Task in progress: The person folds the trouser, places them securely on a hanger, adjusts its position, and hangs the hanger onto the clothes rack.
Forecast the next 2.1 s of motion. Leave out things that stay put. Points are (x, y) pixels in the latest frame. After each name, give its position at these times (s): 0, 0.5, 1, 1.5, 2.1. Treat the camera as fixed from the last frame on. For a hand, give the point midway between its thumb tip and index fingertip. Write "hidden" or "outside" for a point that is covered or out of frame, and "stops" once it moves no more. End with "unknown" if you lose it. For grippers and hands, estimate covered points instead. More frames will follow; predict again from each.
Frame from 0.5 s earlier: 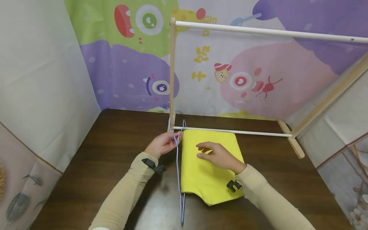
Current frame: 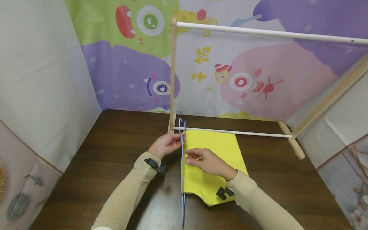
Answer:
light purple wire hanger: (183, 169) (183, 170) (189, 166) (208, 149) (236, 119)
folded yellow trousers: (214, 166) (214, 166) (216, 164) (217, 158) (226, 149)
left hand: (183, 132) (183, 133) (186, 128) (197, 114) (211, 95)
right hand: (183, 155) (179, 162) (184, 157) (200, 143) (229, 121)

